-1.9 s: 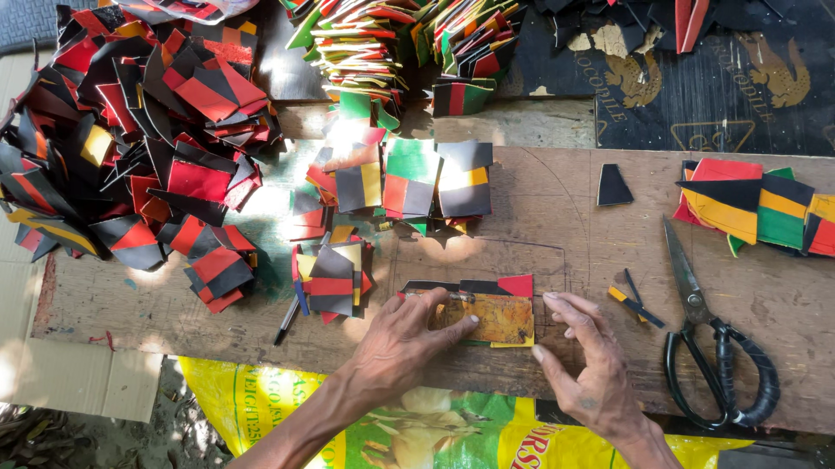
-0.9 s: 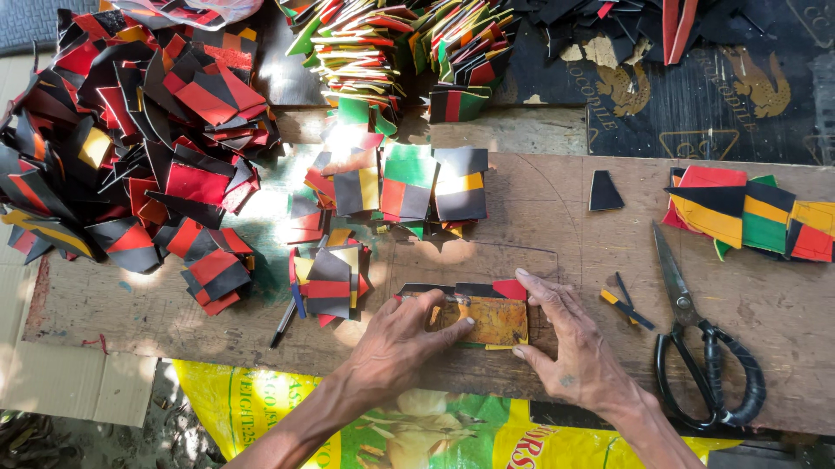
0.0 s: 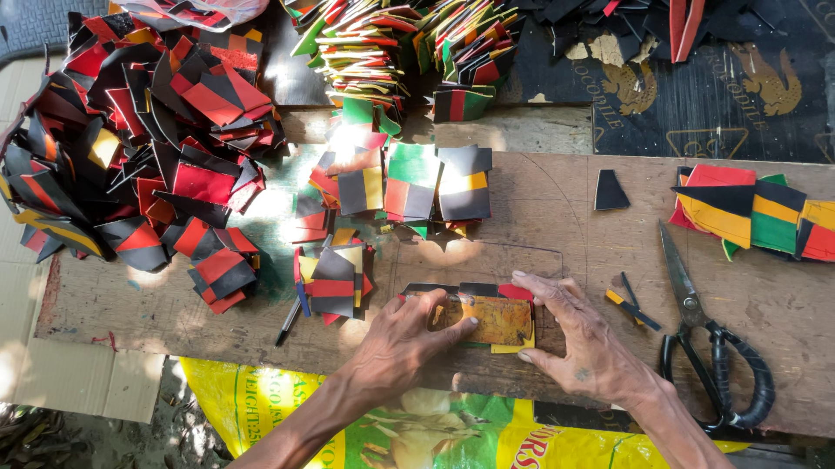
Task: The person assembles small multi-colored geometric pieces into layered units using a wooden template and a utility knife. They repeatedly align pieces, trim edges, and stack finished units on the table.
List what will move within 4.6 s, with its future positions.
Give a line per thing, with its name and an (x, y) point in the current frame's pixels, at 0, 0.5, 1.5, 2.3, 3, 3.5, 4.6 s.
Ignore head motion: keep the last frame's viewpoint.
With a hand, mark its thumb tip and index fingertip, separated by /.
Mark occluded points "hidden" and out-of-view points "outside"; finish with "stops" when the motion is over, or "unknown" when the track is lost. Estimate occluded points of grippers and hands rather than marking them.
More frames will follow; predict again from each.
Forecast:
rectangular yellow-brown template: (484, 320) (483, 321) (482, 319) (483, 321) (462, 315) stops
left hand: (443, 357)/(471, 320) (439, 358)/(473, 322) (453, 390)/(472, 321) (446, 367)/(473, 323) (396, 325)/(398, 270) (389, 318)/(393, 269) (398, 327)/(404, 276)
right hand: (524, 361)/(518, 277) (524, 362)/(545, 276) (545, 354)/(545, 282) (531, 351)/(516, 303) (528, 348)/(505, 319) (538, 345)/(503, 321) (521, 345)/(501, 322)

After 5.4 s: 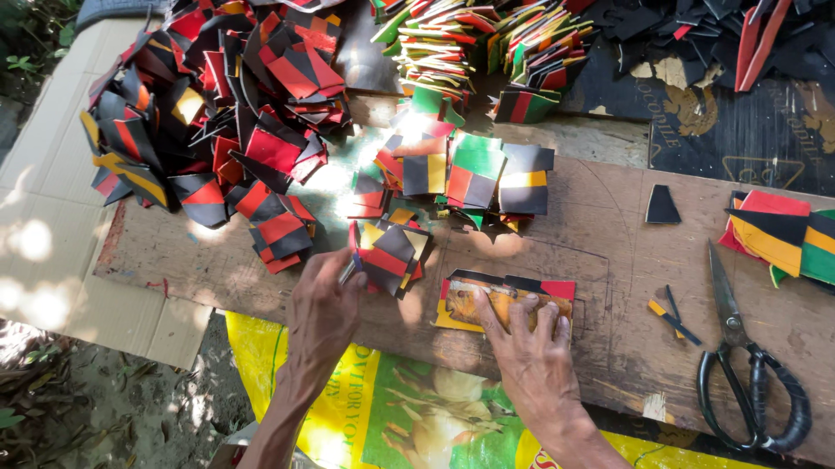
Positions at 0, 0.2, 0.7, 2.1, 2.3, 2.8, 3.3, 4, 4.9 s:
rectangular yellow-brown template: (504, 306) (501, 307) (500, 306) (499, 301) (497, 302) (495, 301) (496, 304) (491, 307) (475, 307)
clear pen: (347, 272) (342, 277) (271, 271) (418, 285) (410, 287) (408, 283) (425, 273) (492, 248) (438, 221)
thin blue and red strip: (355, 250) (349, 255) (269, 295) (342, 288) stops
left hand: (363, 281)/(353, 254) (345, 289)/(336, 278) (282, 324)/(275, 317) (439, 316)/(438, 311) (436, 317)/(431, 315) (440, 313)/(429, 294) (436, 304)/(444, 285) (470, 295)/(467, 312) (425, 269)/(424, 288)
right hand: (515, 343)/(480, 288) (506, 349)/(474, 286) (512, 339)/(473, 282) (503, 320)/(487, 289) (499, 318)/(492, 286) (501, 317)/(495, 285) (501, 315)/(501, 289) (508, 315)/(501, 294) (505, 323)/(480, 295)

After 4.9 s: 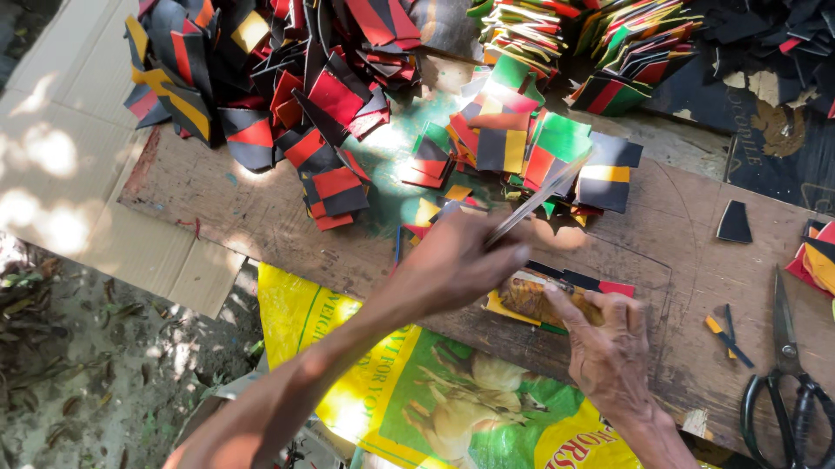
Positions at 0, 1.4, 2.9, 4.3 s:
rectangular yellow-brown template: (541, 300) (557, 302) (565, 304) (559, 301)
clear pen: (535, 205) (475, 261) (488, 274) (489, 271)
left hand: (519, 255)/(507, 273) (493, 296)/(490, 303) (495, 302)/(493, 321) (492, 299)/(488, 318)
right hand: (570, 321)/(552, 289) (578, 335)/(542, 290) (570, 328)/(566, 299) (575, 332)/(554, 296)

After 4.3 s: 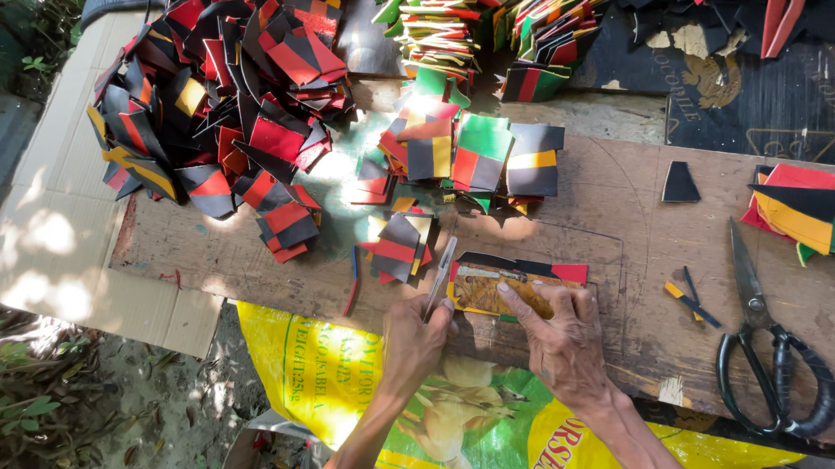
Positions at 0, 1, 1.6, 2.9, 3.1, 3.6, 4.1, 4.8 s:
rectangular yellow-brown template: (510, 293) (514, 295) (558, 301) (482, 275) (481, 272) (480, 271) (478, 270) (575, 307)
clear pen: (441, 275) (446, 277) (547, 214) (635, 322) (632, 318) (635, 309) (629, 269) (630, 248)
left hand: (447, 302)/(448, 320) (445, 304)/(444, 313) (568, 280)/(575, 275) (577, 316)/(611, 326) (573, 316)/(604, 321) (610, 317)/(613, 315) (602, 289)/(609, 283) (605, 271)/(609, 269)
right hand: (533, 322)/(502, 290) (526, 331)/(489, 287) (496, 324)/(506, 293) (489, 321)/(493, 289) (490, 321)/(494, 289) (491, 321)/(494, 287) stops

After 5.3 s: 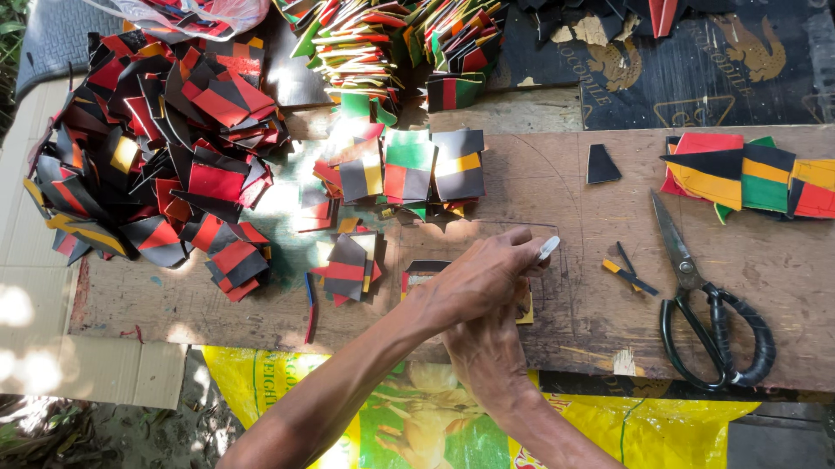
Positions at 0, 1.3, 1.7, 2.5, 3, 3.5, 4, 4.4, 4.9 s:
rectangular yellow-brown template: (522, 300) (487, 292) (483, 295) (469, 297) (473, 296) (479, 295) stops
clear pen: (547, 249) (465, 244) (434, 243) (368, 251) (439, 276) (438, 259) (424, 242) (489, 258) (491, 247)
left hand: (535, 266)/(544, 260) (481, 263)/(478, 256) (457, 263)/(456, 262) (400, 262)/(402, 263) (409, 283)/(420, 267) (455, 274)/(454, 264) (445, 251)/(441, 249) (452, 264)/(456, 262) (456, 258)/(449, 261)
right hand: (461, 330)/(454, 294) (462, 332)/(435, 297) (463, 330)/(444, 297) (449, 347)/(432, 285) (464, 332)/(438, 290) (466, 333)/(450, 299) (468, 333)/(442, 288) (462, 329)/(439, 291) (464, 326)/(442, 289)

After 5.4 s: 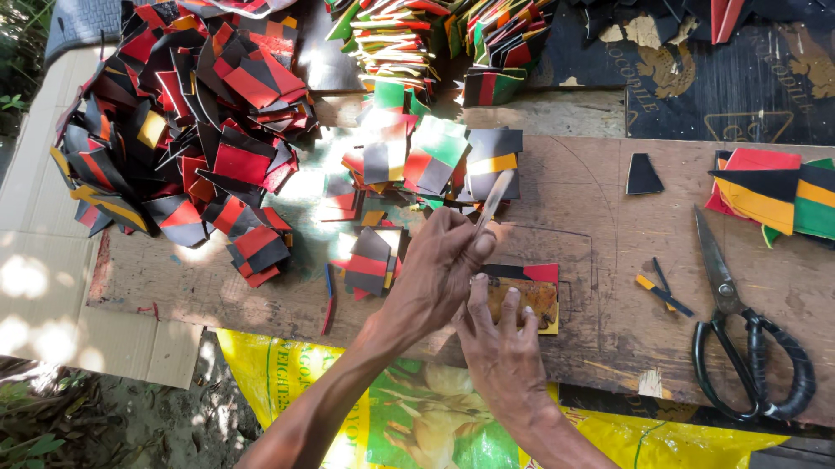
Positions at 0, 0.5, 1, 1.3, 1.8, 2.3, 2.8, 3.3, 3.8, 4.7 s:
clear pen: (492, 205) (459, 244) (411, 238) (375, 267) (395, 282) (401, 289) (408, 287) (397, 286) (415, 284) (414, 286)
left hand: (486, 243)/(482, 242) (484, 264)/(484, 259) (444, 249)/(451, 238) (411, 277)/(416, 268) (416, 279)/(421, 269) (420, 283)/(421, 271) (416, 290)/(420, 279) (410, 297)/(413, 285) (422, 297)/(422, 284) (418, 308)/(425, 297)
right hand: (479, 332)/(468, 294) (481, 336)/(461, 289) (480, 334)/(455, 283) (472, 332)/(449, 280) (462, 360)/(446, 278) (464, 346)/(448, 277) (481, 327)/(447, 279) (482, 329)/(447, 283) (476, 326)/(445, 284) (476, 325)/(446, 286)

